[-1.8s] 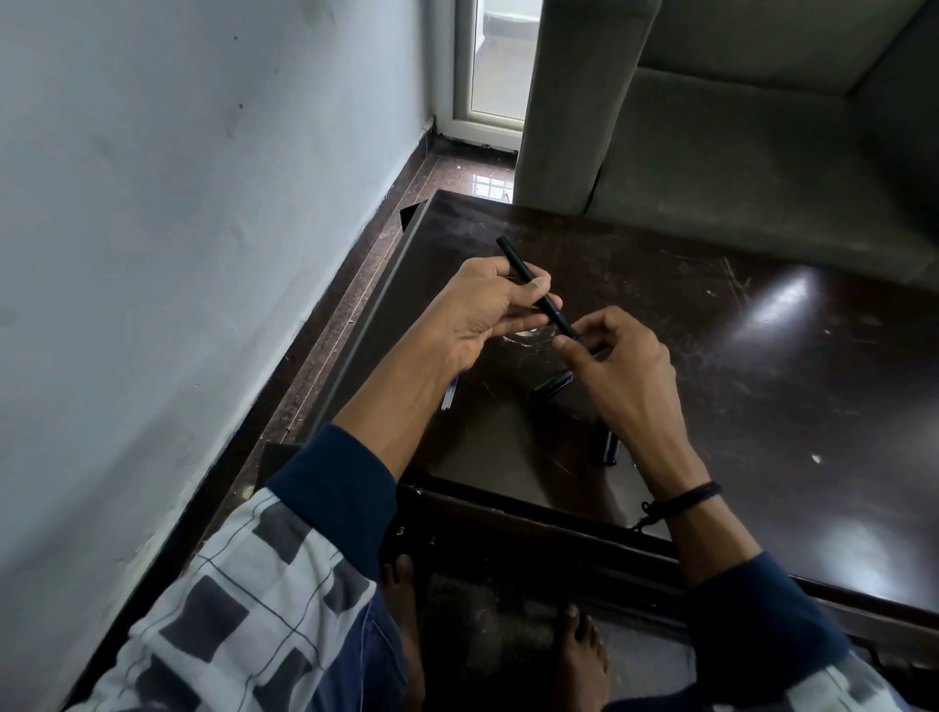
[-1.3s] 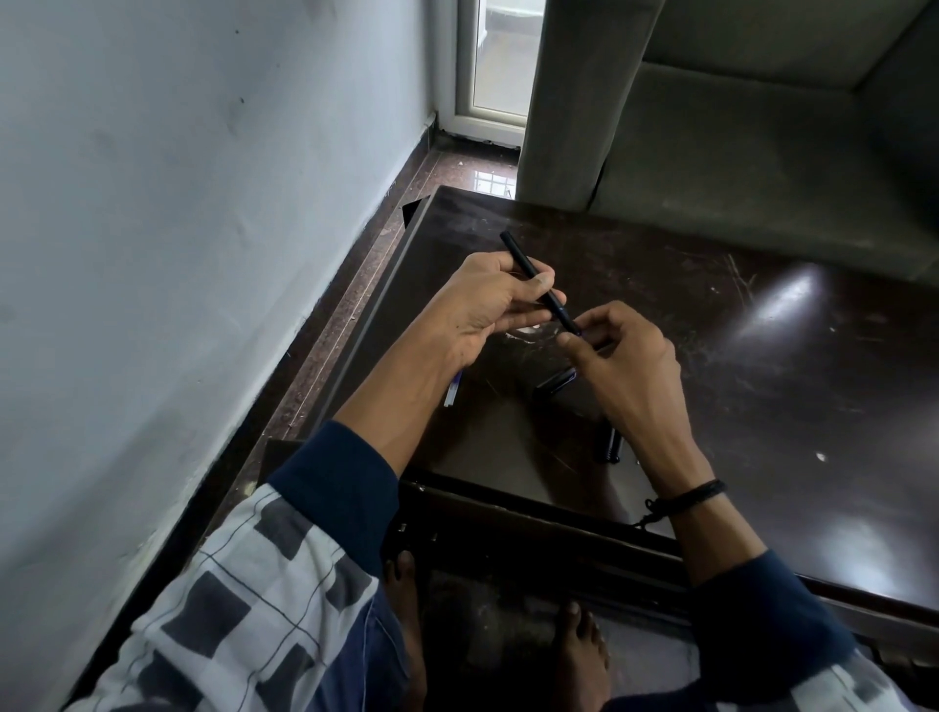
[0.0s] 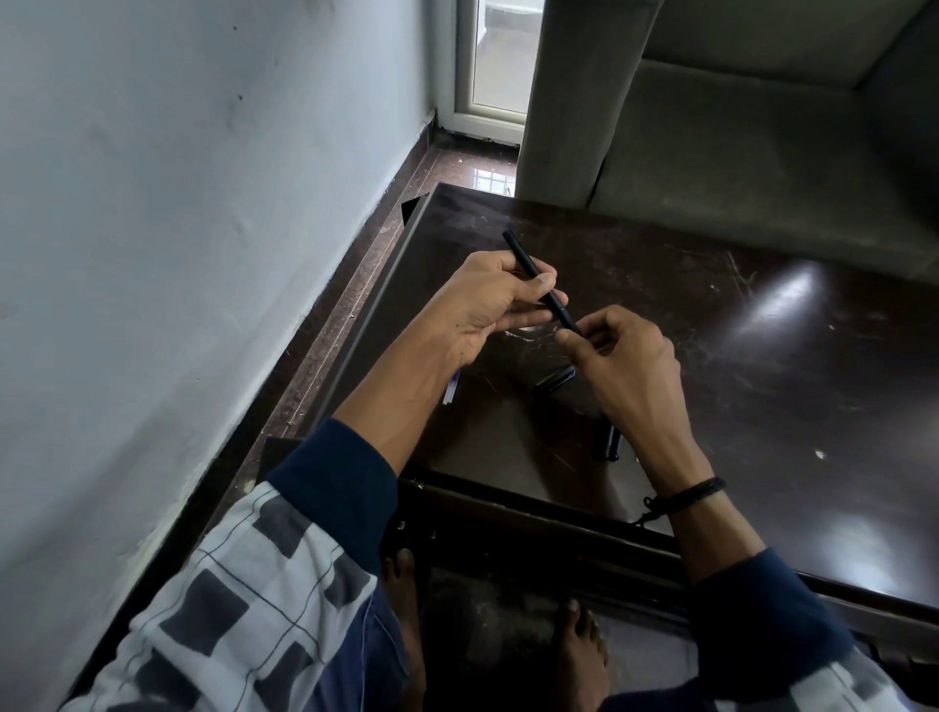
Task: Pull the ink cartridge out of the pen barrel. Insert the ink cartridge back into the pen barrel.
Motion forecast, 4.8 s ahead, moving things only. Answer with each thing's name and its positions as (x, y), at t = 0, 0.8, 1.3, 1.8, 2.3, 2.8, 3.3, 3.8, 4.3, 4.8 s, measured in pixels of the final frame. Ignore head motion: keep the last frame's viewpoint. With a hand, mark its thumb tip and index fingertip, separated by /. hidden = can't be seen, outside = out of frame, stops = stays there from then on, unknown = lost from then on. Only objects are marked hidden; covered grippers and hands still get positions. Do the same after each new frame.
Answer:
black pen with blue tip: (543, 285) (518, 267) (518, 265) (516, 264) (535, 278) (543, 288) (555, 287) (570, 290) (586, 264) (575, 287)
black pen cap: (555, 379) (555, 379) (552, 380) (575, 340) (570, 328) (574, 330) (587, 325) (602, 323) (634, 279) (612, 298)
left hand: (546, 286)/(552, 278) (521, 260)/(525, 255) (519, 256)/(522, 250) (518, 256)/(523, 251) (538, 274)/(542, 267) (547, 286)/(551, 279) (560, 289)/(563, 283) (561, 269)/(551, 273) (507, 246)/(514, 243) (512, 255)/(520, 255)
right hand: (560, 328)/(570, 332) (573, 345)/(578, 348) (575, 371)/(561, 343) (579, 346)/(584, 342) (578, 338)/(582, 331) (570, 342)/(568, 317) (581, 341)/(579, 320) (599, 329)/(596, 315) (618, 283)/(620, 271) (606, 302)/(614, 278)

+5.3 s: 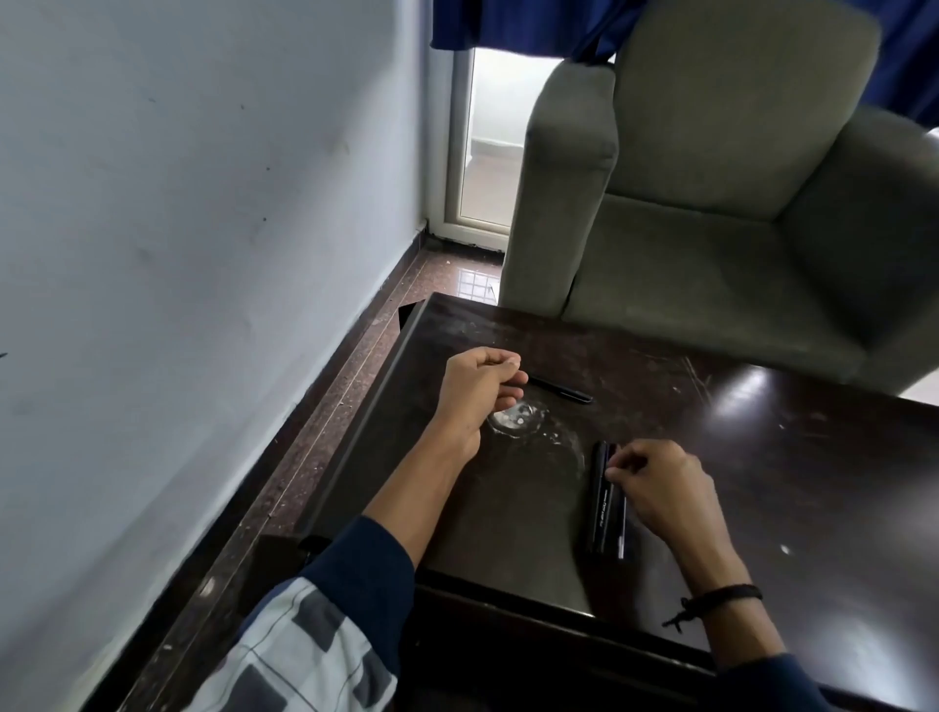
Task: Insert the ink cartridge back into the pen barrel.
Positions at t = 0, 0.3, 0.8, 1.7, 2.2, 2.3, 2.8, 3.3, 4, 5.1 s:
black pen barrel: (597, 499) (597, 499) (579, 506) (583, 441) (588, 435) (591, 437) (587, 445) (619, 445) (613, 449) (566, 392)
black pen cap: (602, 457) hidden hidden (544, 417) (547, 412) (547, 412) (521, 400) (524, 428) (528, 470) (528, 470)
blue pen tip section: hidden hidden hidden hidden hidden hidden (542, 421) (577, 413) (620, 396) hidden
left hand: (513, 364)/(518, 364) (508, 367)/(515, 365) (514, 369)/(521, 367) (548, 405)/(547, 407) (554, 400)/(551, 411) (553, 399)/(551, 410) (523, 372)/(518, 390) (552, 468)/(512, 444) (585, 404)/(564, 438) (554, 386)/(557, 389)
right hand: (614, 467)/(608, 470) (593, 480)/(588, 482) (566, 477)/(564, 467) (553, 434)/(543, 412) (557, 429)/(544, 400) (559, 425)/(546, 398) (555, 433)/(546, 426) (577, 427)/(576, 428) (602, 406)/(599, 410) (571, 423)/(564, 429)

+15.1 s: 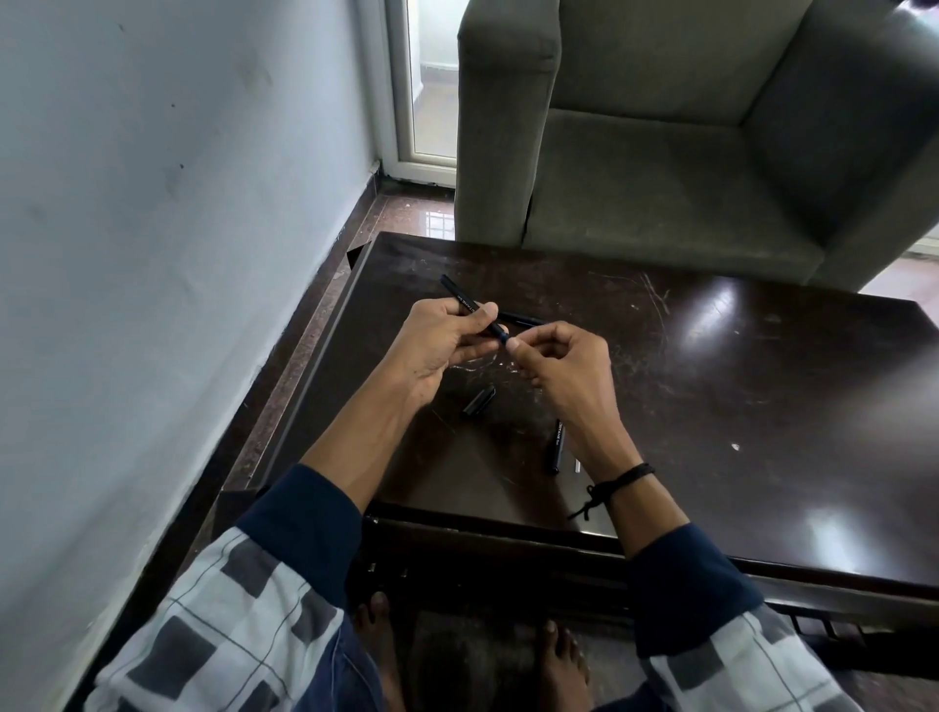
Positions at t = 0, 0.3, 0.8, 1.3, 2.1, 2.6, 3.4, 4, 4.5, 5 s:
black pen barrel: (477, 310) (479, 311) (478, 310) (478, 311) (479, 311) (469, 303) (424, 286) (435, 291) (435, 289) (457, 300)
blue pen tip section: hidden hidden hidden hidden (506, 343) (503, 341) (519, 346) (499, 405) (508, 413) (517, 423)
left hand: (492, 313)/(496, 321) (494, 312)/(497, 322) (494, 312)/(498, 322) (495, 312)/(499, 322) (497, 314)/(499, 322) (487, 306)/(492, 313) (446, 284)/(448, 289) (459, 290)/(460, 296) (460, 290)/(461, 296) (478, 301)/(483, 305)
right hand: (511, 340)/(516, 343) (515, 334)/(513, 344) (510, 342)/(516, 342) (507, 336)/(516, 339) (509, 339)/(514, 347) (507, 350)/(508, 340) (522, 350)/(523, 349) (508, 408)/(508, 397) (492, 407)/(509, 396) (508, 334)/(504, 326)

